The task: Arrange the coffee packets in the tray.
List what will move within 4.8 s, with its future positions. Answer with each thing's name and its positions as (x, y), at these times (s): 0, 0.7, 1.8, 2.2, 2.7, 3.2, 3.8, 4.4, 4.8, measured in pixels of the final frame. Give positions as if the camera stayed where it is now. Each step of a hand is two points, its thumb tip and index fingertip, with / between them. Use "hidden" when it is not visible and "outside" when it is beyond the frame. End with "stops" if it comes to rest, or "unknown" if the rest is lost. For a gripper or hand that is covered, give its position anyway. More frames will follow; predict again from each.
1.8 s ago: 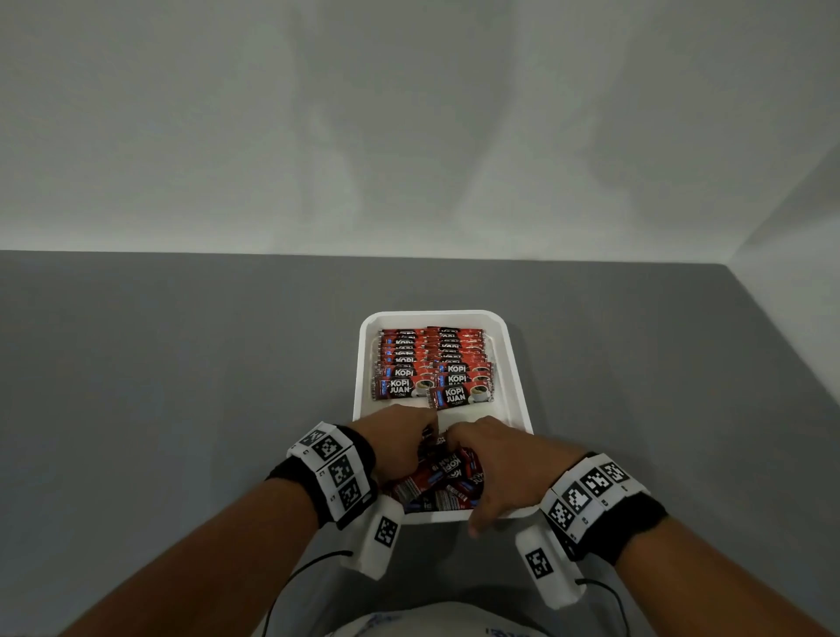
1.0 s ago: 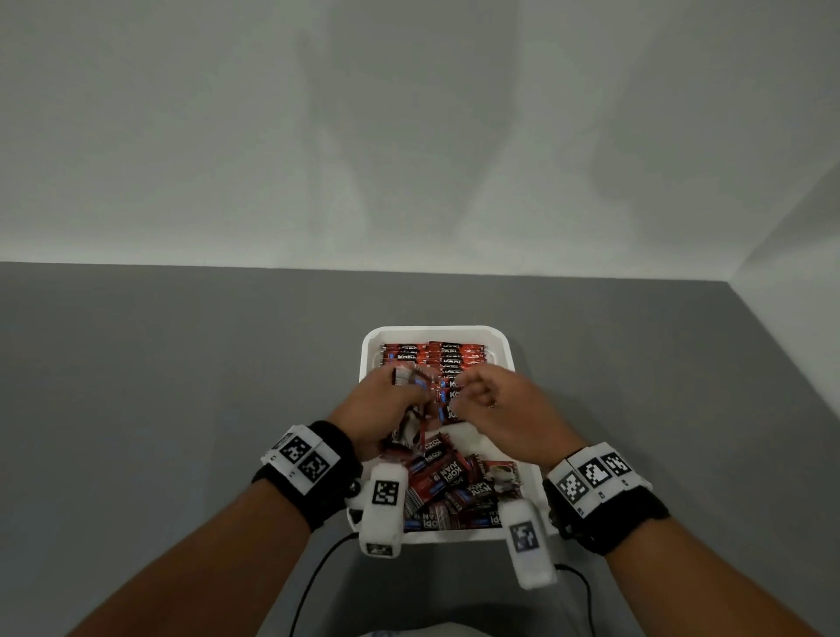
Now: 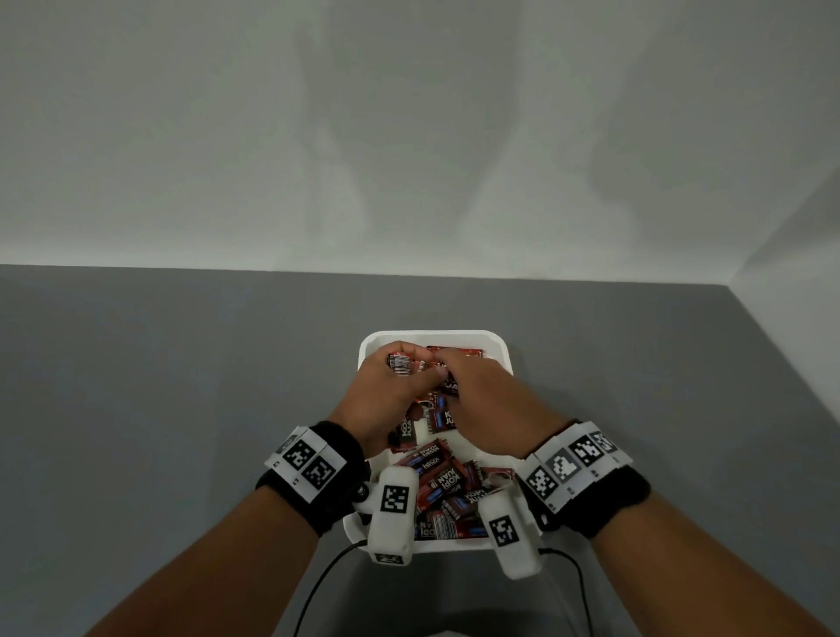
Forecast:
bunch of red coffee packets: (404, 397) (402, 388) (398, 400) (410, 399) (378, 375) (407, 385) (503, 349) (486, 331) (494, 334)
left hand: (441, 373)/(435, 361) (447, 377)/(437, 383) (409, 374)/(439, 360) (448, 367)/(448, 377) (416, 364)/(404, 347) (422, 370)/(442, 355) (410, 370)/(402, 355) (461, 395)/(454, 386) (437, 379)/(437, 351)
right hand: (443, 396)/(425, 368) (456, 347)/(459, 366) (447, 368)/(439, 376) (449, 354)/(445, 360) (454, 375)/(474, 365) (454, 349)/(459, 369) (472, 377)/(472, 368) (443, 331)/(458, 341) (452, 343)/(454, 339)

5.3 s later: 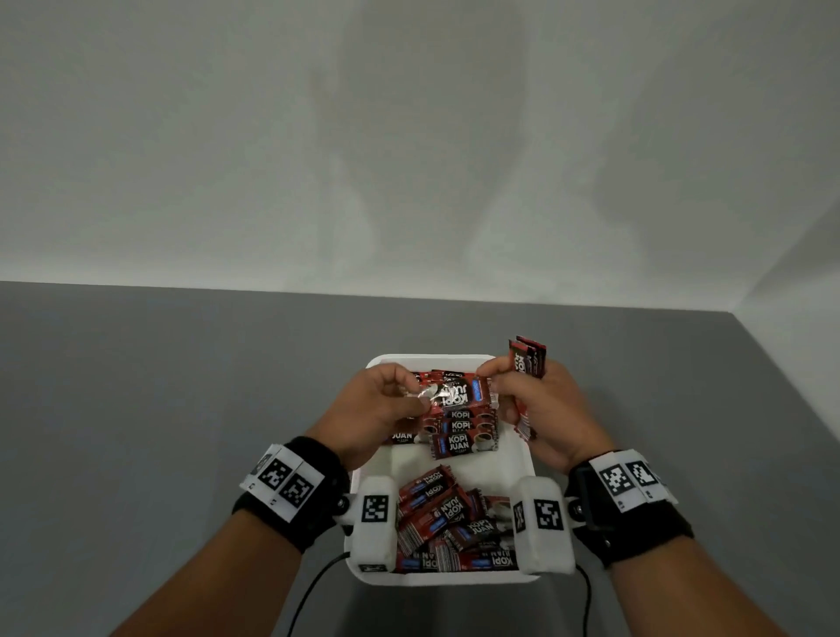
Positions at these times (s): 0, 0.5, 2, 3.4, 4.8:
bunch of red coffee packets: (526, 368) (500, 371) (451, 408) (386, 412) hidden
red Kopi Juan coffee packet: hidden hidden hidden (405, 454) (400, 431)
left hand: (426, 407)/(416, 395) (437, 389)/(424, 382) (467, 374)/(484, 373) (387, 431)/(394, 437) (415, 498)/(432, 443)
right hand: (492, 385)/(482, 377) (458, 387)/(472, 371) (435, 465)/(433, 330) (427, 450)/(411, 443) (458, 469)/(455, 455)

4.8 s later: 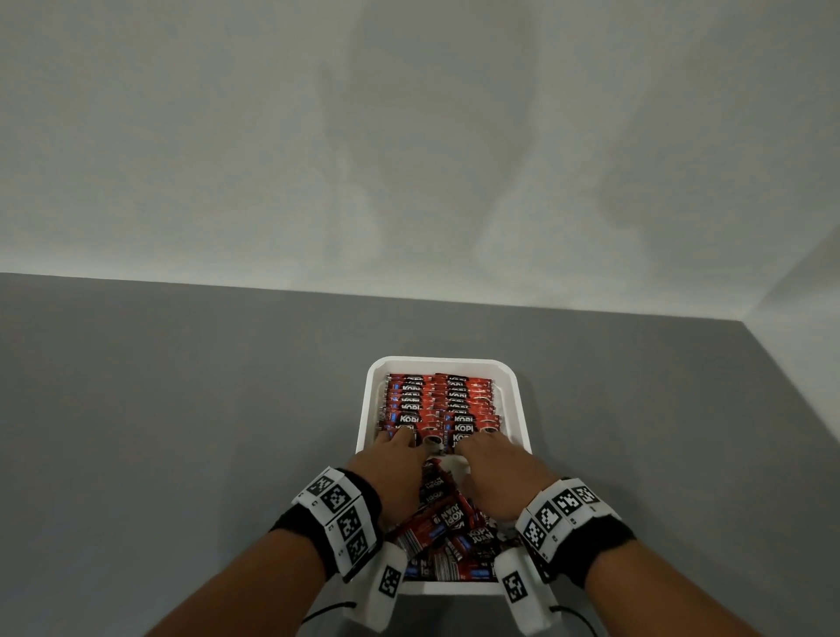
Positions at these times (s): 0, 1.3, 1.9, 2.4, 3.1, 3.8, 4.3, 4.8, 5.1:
bunch of red coffee packets: hidden (401, 388) (405, 400) hidden hidden (407, 403) (385, 401) (363, 420) (369, 415)
red Kopi Juan coffee packet: hidden (426, 398) (456, 426) (459, 449) (467, 446) stops
red Kopi Juan coffee packet: hidden hidden hidden hidden hidden (432, 409) (436, 407) (406, 446) (408, 437)
left hand: (419, 498)/(437, 443) (432, 386)/(420, 391) (420, 416)/(422, 411) (417, 482)/(425, 457) (424, 488)/(431, 451) (427, 402)/(434, 390) (418, 400)/(422, 397) (366, 417)/(381, 395) (380, 414)/(384, 403)
right hand: (463, 470)/(459, 456) (448, 413)/(451, 401) (474, 428)/(463, 424) (480, 435)/(469, 435) (448, 490)/(458, 465) (435, 422)/(437, 405) (455, 410)/(453, 404) (424, 445)/(414, 441) (427, 436)/(419, 435)

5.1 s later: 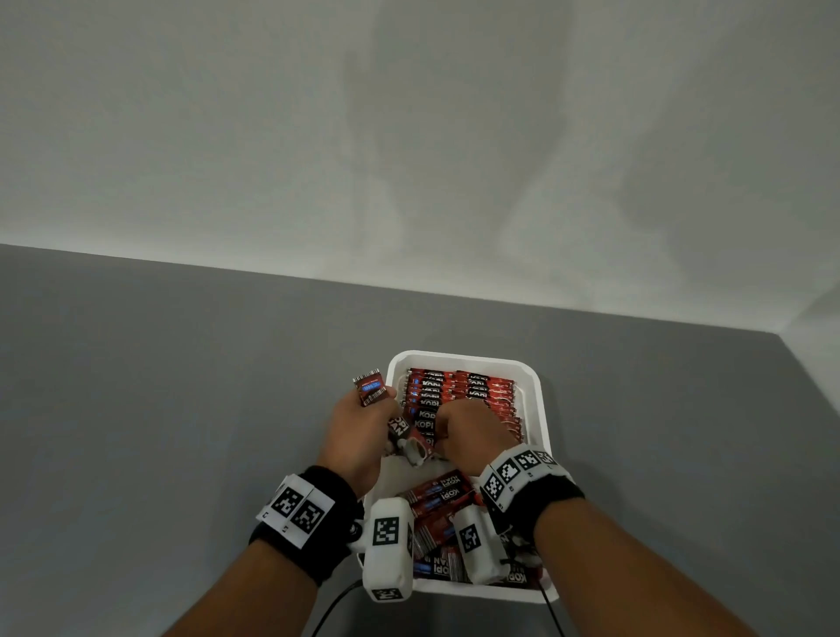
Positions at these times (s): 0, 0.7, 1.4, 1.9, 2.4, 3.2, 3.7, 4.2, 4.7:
bunch of red coffee packets: (387, 414) (419, 405) hidden hidden hidden hidden hidden hidden hidden
red Kopi Juan coffee packet: hidden (473, 426) (478, 457) (486, 460) stops
red Kopi Juan coffee packet: hidden hidden (428, 429) (450, 442) (447, 437) (449, 430) (421, 456) (435, 464) (435, 464)
left hand: (398, 413)/(403, 402) (453, 419)/(442, 417) (426, 429)/(440, 436) (440, 449)/(451, 465) (436, 440)/(444, 454) (397, 406)/(392, 400) (393, 425)/(397, 422) (456, 509)/(466, 480) (439, 477)/(448, 461)
right hand: (443, 438)/(436, 436) (480, 426)/(482, 417) (505, 444)/(493, 442) (474, 488)/(482, 481) (471, 488)/(481, 473) (470, 426)/(474, 430) (442, 449)/(442, 447) (495, 490)/(490, 483) (482, 519)/(473, 492)

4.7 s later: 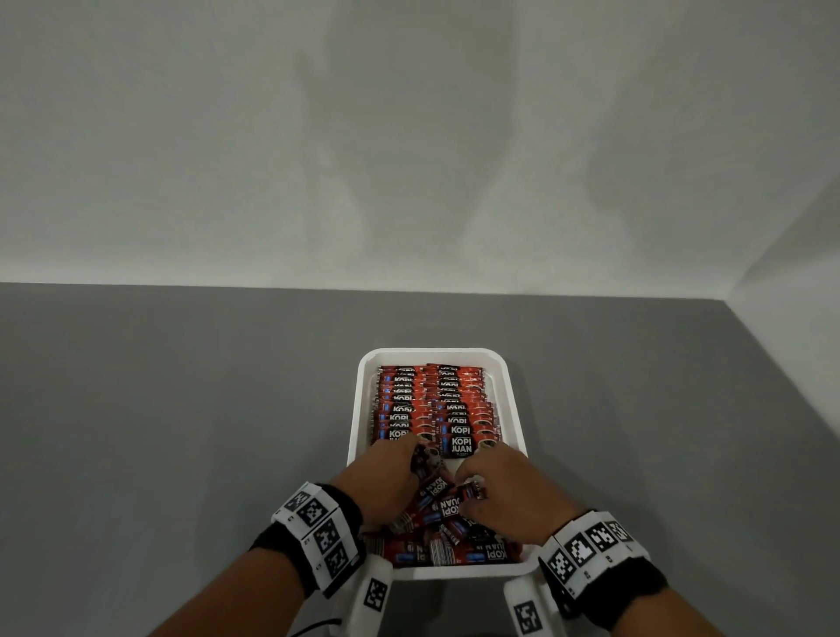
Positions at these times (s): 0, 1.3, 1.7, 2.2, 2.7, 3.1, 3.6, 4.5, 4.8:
bunch of red coffee packets: (430, 470) (413, 411) (432, 416) (382, 378) (400, 394) (407, 401) (419, 415) (402, 402) (446, 402)
left hand: (414, 466)/(422, 451) (433, 402)/(445, 404) (442, 412)/(459, 409) (421, 399)/(416, 393) (415, 390)/(426, 388) (437, 406)/(440, 396) (428, 420)/(449, 408) (414, 407)/(439, 394) (441, 416)/(442, 406)
right hand: (458, 502)/(448, 477) (410, 467)/(418, 373) (406, 478)/(415, 355) (446, 422)/(449, 381) (456, 372)/(443, 384) (457, 379)/(455, 383) (472, 389)/(463, 397) (462, 396)/(448, 382) (418, 392)/(411, 388)

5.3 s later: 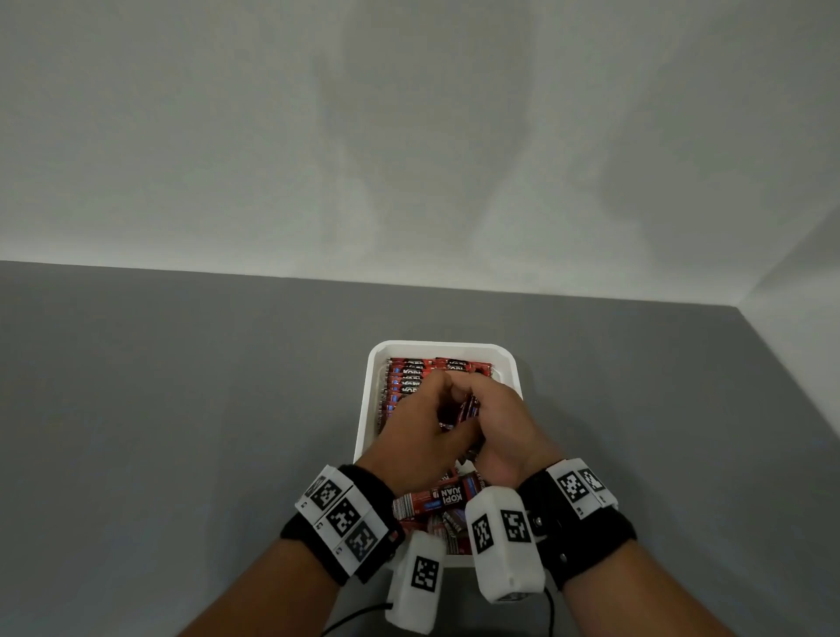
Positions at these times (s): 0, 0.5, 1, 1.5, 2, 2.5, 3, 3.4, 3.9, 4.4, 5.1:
bunch of red coffee packets: (462, 414) (450, 402) (423, 375) (412, 377) hidden hidden hidden hidden (408, 391) (370, 391) (361, 395)
red Kopi Juan coffee packet: hidden hidden hidden (446, 389) (457, 442) (464, 436) (465, 438) (465, 438) (465, 438) (465, 438) hidden
red Kopi Juan coffee packet: hidden hidden hidden hidden hidden hidden hidden hidden hidden (432, 402) (407, 444)
left hand: (475, 419)/(470, 398) (460, 385)/(456, 379) (448, 392)/(460, 373) (444, 386)/(444, 375) (418, 461)/(421, 456) (418, 475)/(424, 449) (424, 479)/(432, 440) (419, 466)/(429, 439) (431, 404)/(440, 394) (406, 392)/(411, 394) (374, 404)/(383, 394)
right hand: (446, 376)/(437, 396) (425, 462)/(436, 340) (442, 408)/(449, 371) (453, 408)/(452, 386) (481, 434)/(475, 436) (466, 472)/(471, 475) (447, 476)/(454, 455) (447, 479)/(454, 450) (437, 416)/(438, 401) (455, 410)/(448, 402) (425, 429)/(421, 429)

